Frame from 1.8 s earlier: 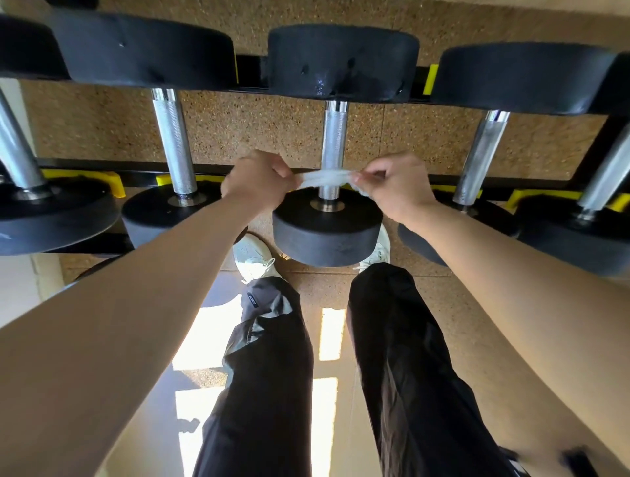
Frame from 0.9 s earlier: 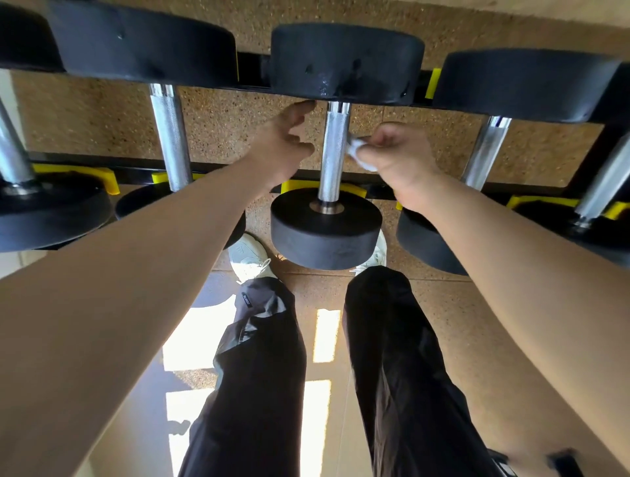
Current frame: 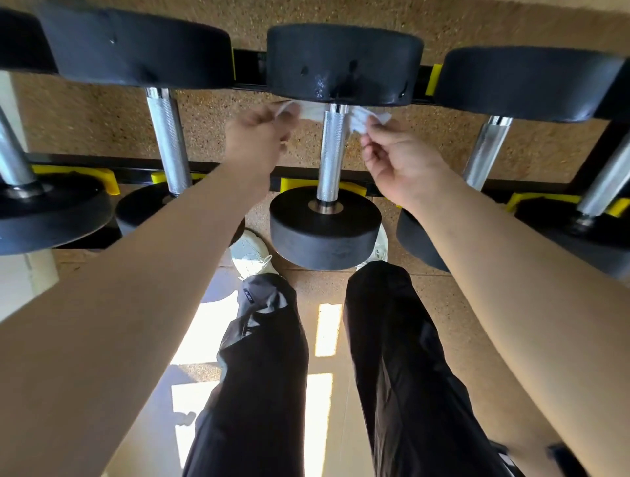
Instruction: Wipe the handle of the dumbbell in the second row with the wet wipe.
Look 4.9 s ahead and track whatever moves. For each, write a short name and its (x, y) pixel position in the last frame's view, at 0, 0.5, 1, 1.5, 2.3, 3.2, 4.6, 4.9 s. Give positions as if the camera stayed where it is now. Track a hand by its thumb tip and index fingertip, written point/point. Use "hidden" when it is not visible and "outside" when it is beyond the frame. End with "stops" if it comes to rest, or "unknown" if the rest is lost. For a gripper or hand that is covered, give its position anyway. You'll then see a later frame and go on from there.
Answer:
white wet wipe: (335, 113) (324, 134) (317, 191) (315, 200) (343, 122) (268, 183) (165, 170) (167, 130)
left hand: (297, 115)/(295, 116) (280, 137)/(284, 144) (281, 194)/(280, 195) (300, 206)/(293, 206) (287, 126)/(294, 131) (236, 186)/(240, 194) (166, 178)/(153, 175) (169, 133)/(154, 121)
right hand: (365, 124)/(362, 122) (353, 142)/(354, 137) (344, 190)/(349, 191) (337, 202)/(345, 198) (371, 117)/(375, 118) (278, 209)/(275, 153) (213, 209)/(210, 205) (215, 208)/(209, 206)

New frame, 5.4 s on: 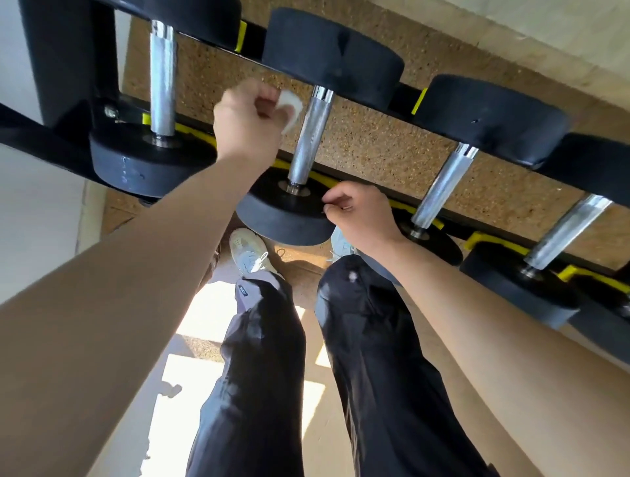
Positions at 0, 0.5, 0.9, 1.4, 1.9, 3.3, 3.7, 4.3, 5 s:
white wet wipe: (289, 108) (301, 180) (289, 184) (289, 181) (300, 169) (303, 140) (292, 172) (347, 180) (301, 121)
left hand: (287, 106)/(277, 97) (288, 168)/(303, 170) (271, 177)/(269, 171) (275, 167)/(270, 161) (283, 144)/(279, 142) (274, 134)/(264, 141) (272, 163)/(257, 162) (282, 164)/(282, 161) (284, 124)/(286, 123)
right hand: (328, 206)/(322, 201) (306, 191)/(309, 163) (310, 192)/(305, 190) (305, 190)/(310, 192) (328, 174)/(333, 181) (330, 151)/(327, 159) (316, 186)/(320, 196) (375, 177)/(373, 184) (323, 131)/(320, 118)

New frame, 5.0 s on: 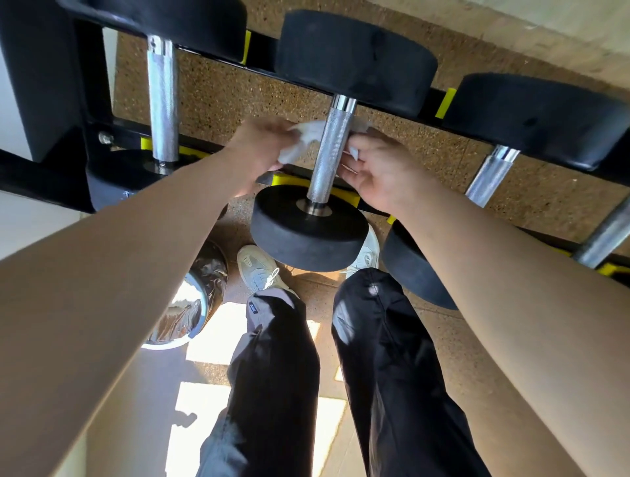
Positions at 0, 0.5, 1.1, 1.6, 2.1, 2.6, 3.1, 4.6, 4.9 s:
white wet wipe: (317, 134) (359, 113) (327, 119) (316, 150) (313, 196) (314, 181) (362, 138) (283, 172) (210, 156)
left hand: (299, 138)/(299, 136) (316, 98)/(310, 105) (286, 116)/(291, 117) (274, 151)/(271, 165) (283, 188)/(273, 194) (285, 157)/(289, 170) (301, 125)/(313, 128) (270, 181)/(266, 169) (223, 184)/(216, 167)
right hand: (341, 143)/(337, 128) (379, 129)/(377, 125) (360, 123)/(361, 119) (357, 163)/(359, 155) (353, 205)/(351, 200) (351, 197)/(353, 194) (396, 150)/(404, 141) (286, 184)/(277, 168) (216, 171)/(226, 153)

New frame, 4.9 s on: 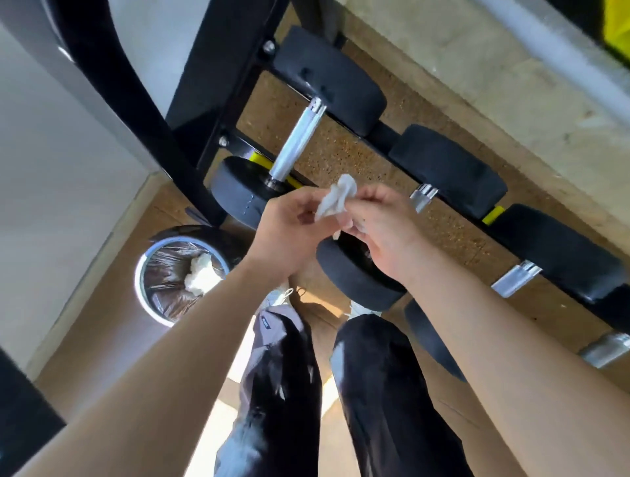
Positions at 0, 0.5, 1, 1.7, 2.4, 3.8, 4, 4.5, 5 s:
white wet wipe: (338, 198) (284, 130) (285, 142) (288, 161) (265, 172) (327, 121) (308, 121) (298, 159) (276, 184)
left hand: (344, 221)/(339, 206) (278, 116)/(279, 122) (282, 146)/(278, 140) (270, 151)/(275, 146) (241, 144)/(243, 141) (310, 93)/(288, 104) (289, 110)/(268, 113) (282, 139)/(271, 137) (249, 155)/(256, 153)
right hand: (334, 208)/(346, 198) (282, 203)/(284, 202) (283, 205)/(287, 204) (277, 168)/(282, 158) (277, 186)/(287, 193) (343, 139)/(346, 149) (324, 131)/(319, 146) (320, 172)/(323, 193) (292, 193)/(309, 209)

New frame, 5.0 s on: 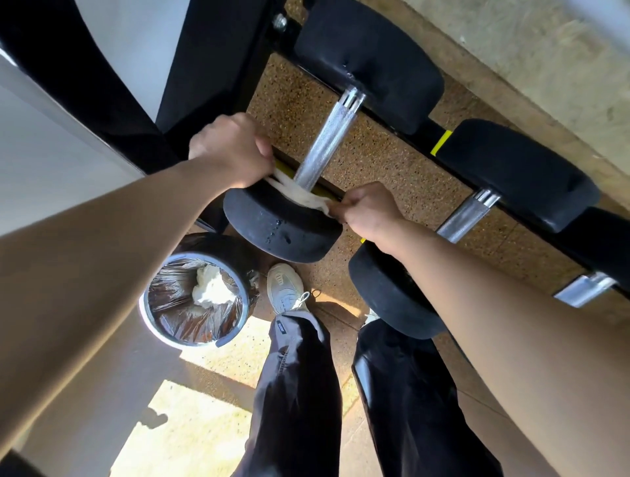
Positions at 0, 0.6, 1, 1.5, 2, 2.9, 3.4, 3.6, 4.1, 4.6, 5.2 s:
white wet wipe: (298, 194) (384, 185) (331, 136) (308, 112) (319, 88) (306, 120) (277, 153) (329, 199) (323, 169) (278, 154) (303, 184)
left hand: (264, 160)/(272, 157) (294, 137)/(299, 134) (298, 125)/(309, 102) (294, 89)/(281, 94) (287, 56)/(291, 60) (268, 99)/(268, 104) (241, 140)/(229, 143) (254, 145)/(230, 154) (260, 137)/(274, 127) (263, 145)/(271, 143) (269, 161)/(257, 164)
right hand: (319, 204)/(339, 221) (398, 189)/(409, 194) (327, 136)/(325, 130) (335, 133)/(337, 127) (342, 109)/(339, 111) (341, 142)/(338, 143) (309, 184)/(312, 180) (342, 228)/(343, 218) (315, 171)/(312, 166) (309, 176)/(308, 162) (312, 200)/(320, 204)

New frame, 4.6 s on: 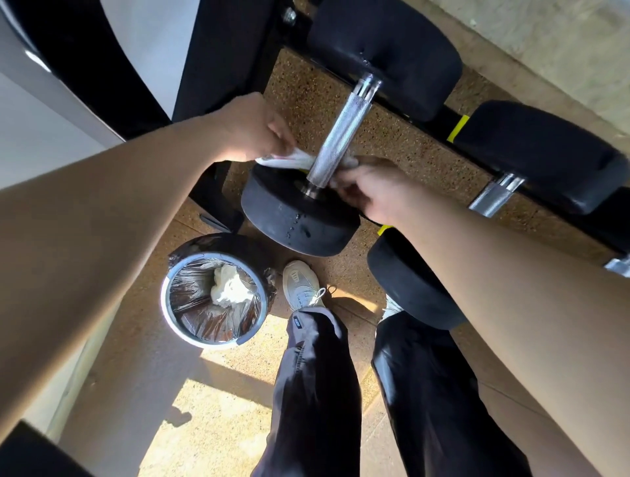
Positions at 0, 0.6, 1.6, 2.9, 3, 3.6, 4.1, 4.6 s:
white wet wipe: (303, 160) (329, 187) (356, 103) (348, 176) (344, 170) (349, 138) (325, 186) (351, 202)
left hand: (289, 153)/(296, 150) (296, 168)/(284, 171) (310, 83)/(318, 87) (333, 163)/(327, 179) (332, 149)/(317, 179) (358, 135)/(350, 129) (322, 190)/(316, 186) (355, 197)/(347, 188)
right hand: (333, 179)/(332, 167) (338, 202)/(346, 207) (378, 122)/(371, 120) (344, 189)/(340, 166) (356, 180)/(353, 153) (369, 140)/(369, 128) (379, 188)/(377, 175) (369, 207)/(369, 184)

